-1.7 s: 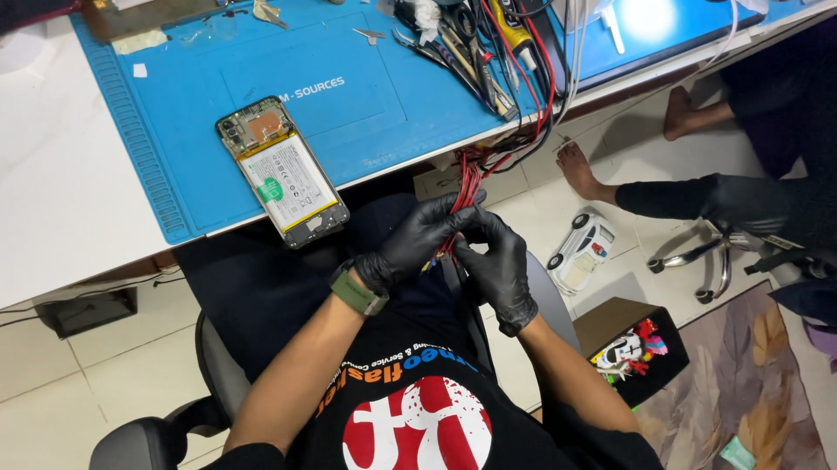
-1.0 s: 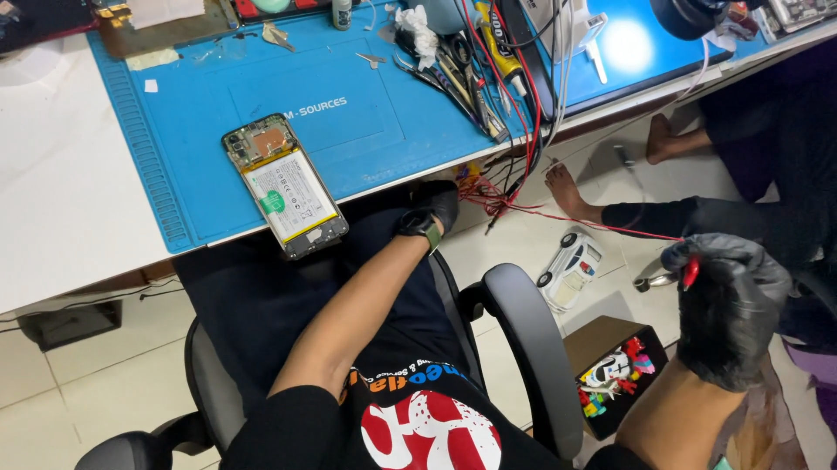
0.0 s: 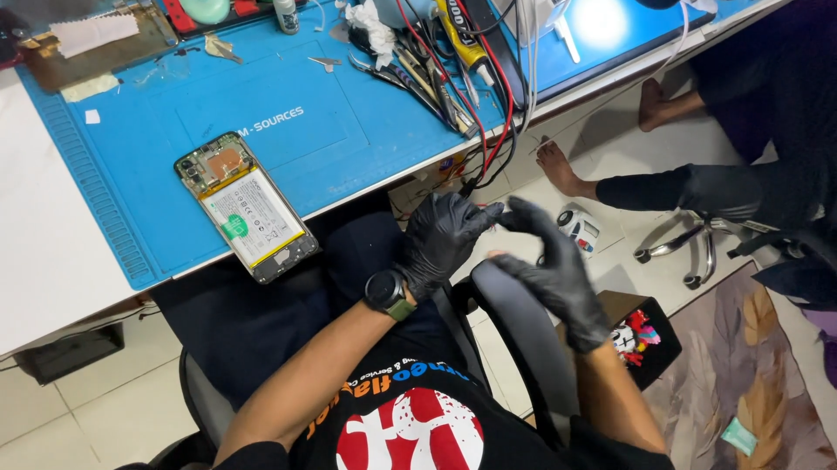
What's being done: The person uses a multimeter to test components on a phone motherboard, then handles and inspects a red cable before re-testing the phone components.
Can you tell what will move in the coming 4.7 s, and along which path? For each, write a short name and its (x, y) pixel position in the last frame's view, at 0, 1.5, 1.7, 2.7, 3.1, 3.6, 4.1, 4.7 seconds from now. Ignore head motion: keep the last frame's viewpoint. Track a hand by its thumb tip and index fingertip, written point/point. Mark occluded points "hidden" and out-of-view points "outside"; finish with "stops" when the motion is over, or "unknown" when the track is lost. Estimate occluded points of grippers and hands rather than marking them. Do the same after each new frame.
red alligator clip lead: hidden (741, 264) (545, 337) (529, 382) (543, 248) hidden hidden hidden
bundle of red and black wires: (460, 187) (442, 208) (436, 211) (447, 210) (441, 203) (435, 212) (492, 198) (443, 178)
left hand: (487, 222)/(502, 208) (436, 207)/(438, 205) (427, 213)/(428, 199) (455, 217)/(447, 225) (443, 217)/(445, 216) (446, 215)/(445, 211) (454, 184)/(450, 186) (418, 273)/(437, 274)
right hand: (492, 249)/(512, 205) (746, 247)/(722, 262) (548, 343)/(531, 336) (529, 391)/(517, 385) (535, 281)/(527, 277) (447, 213)/(445, 207) (528, 185)/(538, 183) (464, 260)/(466, 188)

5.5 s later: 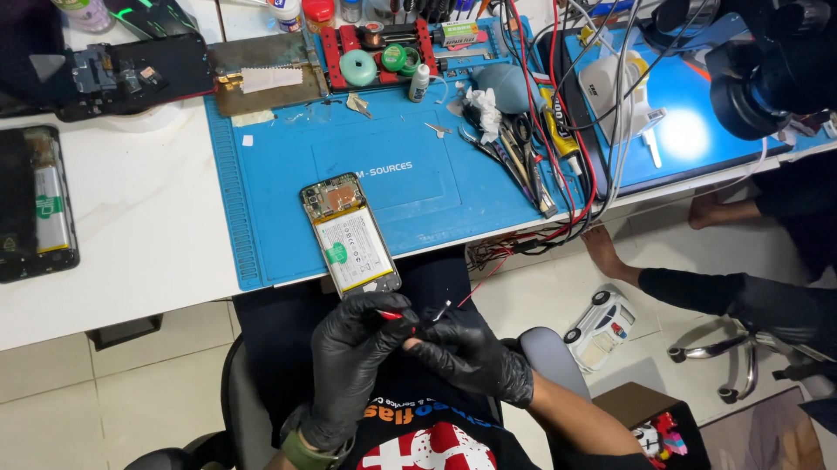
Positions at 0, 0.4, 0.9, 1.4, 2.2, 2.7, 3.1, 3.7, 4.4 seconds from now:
red alligator clip lead: (390, 316) (394, 287) (386, 274) (390, 275) (394, 306) (372, 308) (360, 311) stops
left hand: (403, 320)/(394, 303) (407, 298)/(406, 258) (406, 282)/(403, 257) (400, 278)/(402, 265) (404, 311)/(406, 295) (389, 309)/(393, 298) (377, 312)/(376, 301) stops
right hand: (413, 345)/(408, 348) (420, 278)/(426, 294) (409, 283)/(394, 270) (404, 266)/(406, 236) (578, 246)/(581, 236) (521, 261)/(531, 240) (537, 246)/(524, 251) (554, 248)/(542, 258) (533, 238)/(542, 242)

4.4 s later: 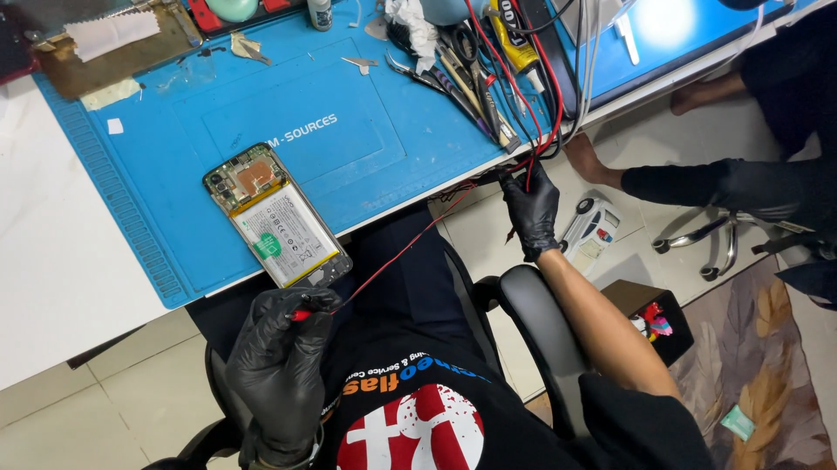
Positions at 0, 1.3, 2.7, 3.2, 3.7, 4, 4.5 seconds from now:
red alligator clip lead: (302, 315) (419, 255) (413, 275) (385, 253) (362, 244) (386, 234) (410, 209)
red multimeter probe: (523, 202) (629, 236) hidden hidden hidden hidden hidden
small red-handled needle probe: hidden hidden (467, 248) (420, 201) (374, 145) stops
black alligator clip lead: hidden hidden (430, 267) (404, 241) (378, 228) (408, 216) (415, 194)
left hand: (322, 311)/(313, 298) (422, 261)/(436, 253) (420, 270)/(417, 264) (410, 251)/(398, 241) (378, 242)/(373, 238) (399, 233)/(384, 228) (397, 194)/(392, 179)
right hand: (502, 169)/(513, 171) (664, 200)/(612, 219) (492, 237)/(483, 224) (439, 197)/(430, 181) (415, 160)/(386, 141) (414, 236)/(413, 212) (440, 188)/(429, 182)

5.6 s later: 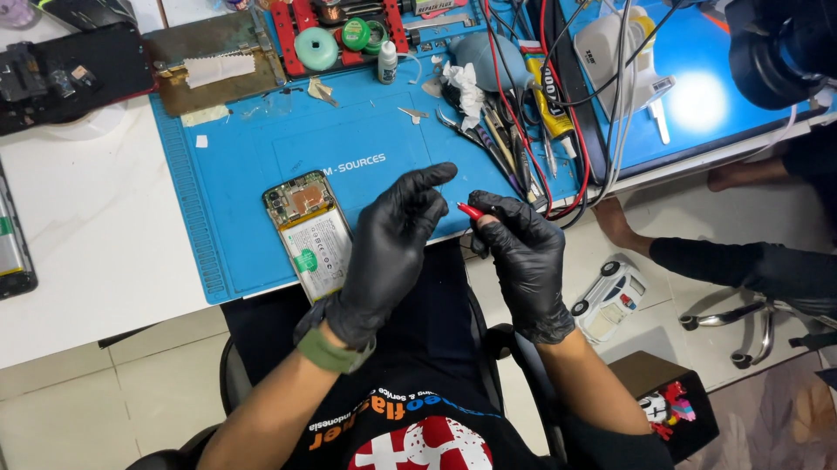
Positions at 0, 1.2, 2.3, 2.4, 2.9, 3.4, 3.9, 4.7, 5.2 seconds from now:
red alligator clip lead: (471, 211) (429, 226) hidden hidden (393, 181) stops
black alligator clip lead: hidden hidden (520, 180) (519, 179) (518, 187) (530, 187) (545, 181) hidden hidden
yellow T-7000 glue tube: (548, 97) (548, 97) (548, 97) (548, 97) (548, 97) (548, 97) (548, 97) (560, 72) (552, 65)
left hand: (440, 194)/(451, 184) (407, 227)/(409, 213) (449, 110)/(464, 53) (482, 99)/(514, 14) (473, 112)/(533, 45) (500, 65)/(524, 19) (496, 55)/(530, 2) (472, 129)/(465, 131) (480, 157)/(491, 128)
right hand: (479, 208)/(477, 192) (429, 231)/(435, 222) (517, 189)/(521, 181) (514, 188)/(518, 179) (517, 196)/(517, 184) (529, 196)/(529, 185) (544, 190)/(544, 185) (596, 105)/(606, 90) (581, 105)/(592, 91)

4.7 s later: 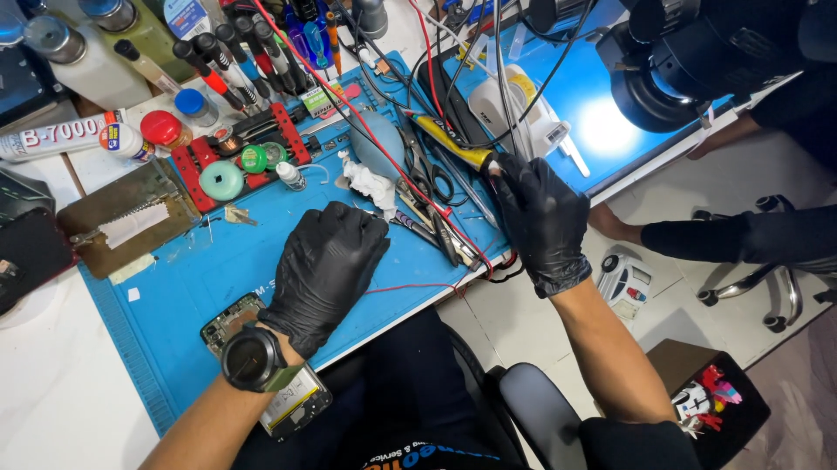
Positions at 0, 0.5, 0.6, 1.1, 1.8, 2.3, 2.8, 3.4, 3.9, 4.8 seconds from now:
red multimeter probe: hidden hidden hidden hidden hidden hidden hidden hidden (485, 408) (460, 429)
left hand: (380, 224)/(371, 231) (399, 245)/(401, 216) (408, 227)/(380, 210) (391, 237)/(369, 204) (417, 270)/(410, 234) (395, 208)/(377, 168) (353, 136)/(376, 125) (407, 239)/(401, 219) (451, 227)/(454, 229) (462, 441)/(459, 448)
right hand: (495, 171)/(501, 154) (483, 171)/(490, 156) (478, 184)/(482, 160) (439, 228)/(431, 208) (457, 233)/(452, 236) (451, 236)/(444, 231) (470, 235)/(461, 215) (479, 266)/(474, 254) (505, 364)/(503, 384) (472, 416)/(440, 399)

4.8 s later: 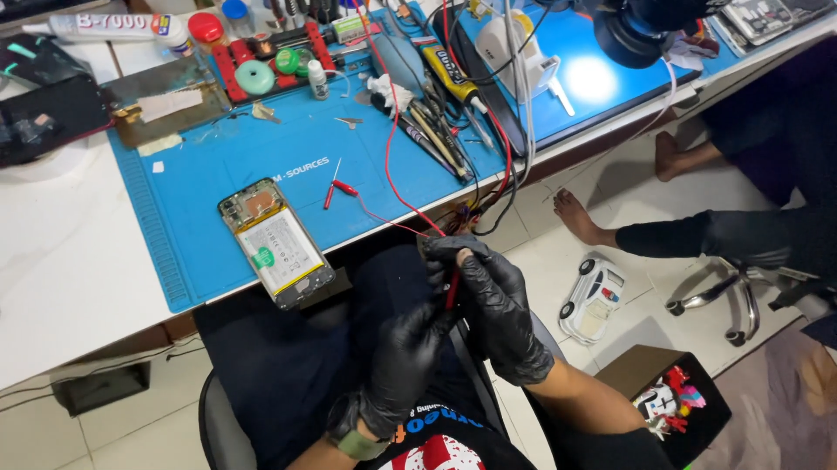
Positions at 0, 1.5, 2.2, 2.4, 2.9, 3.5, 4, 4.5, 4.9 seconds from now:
red alligator clip lead: (345, 188) (345, 188) (345, 188) (345, 188) (345, 188) (345, 188) (345, 188) (345, 188) (308, 193)
red multimeter probe: (454, 287) (445, 332) (361, 316) (333, 220) (338, 203) (359, 212) (435, 240) (510, 168) (470, 171)
black alligator clip lead: hidden (434, 206) (433, 213) (401, 242) (391, 259) (387, 256) (425, 210) (457, 171) (422, 159)
left hand: (453, 314)/(448, 323) (405, 325)/(424, 338) (367, 355)/(391, 336) (352, 233)/(351, 224) (350, 222)/(349, 202) (365, 225)/(358, 212) (395, 250)/(400, 242) (330, 190)/(337, 163) (289, 207)/(299, 189)
right hand: (469, 251)/(441, 245) (441, 203)/(445, 188) (440, 210)/(441, 196) (412, 235)/(410, 227) (386, 264)/(391, 253) (391, 262)/(396, 263) (411, 276)/(413, 236) (501, 151)/(499, 151) (434, 145)/(447, 140)

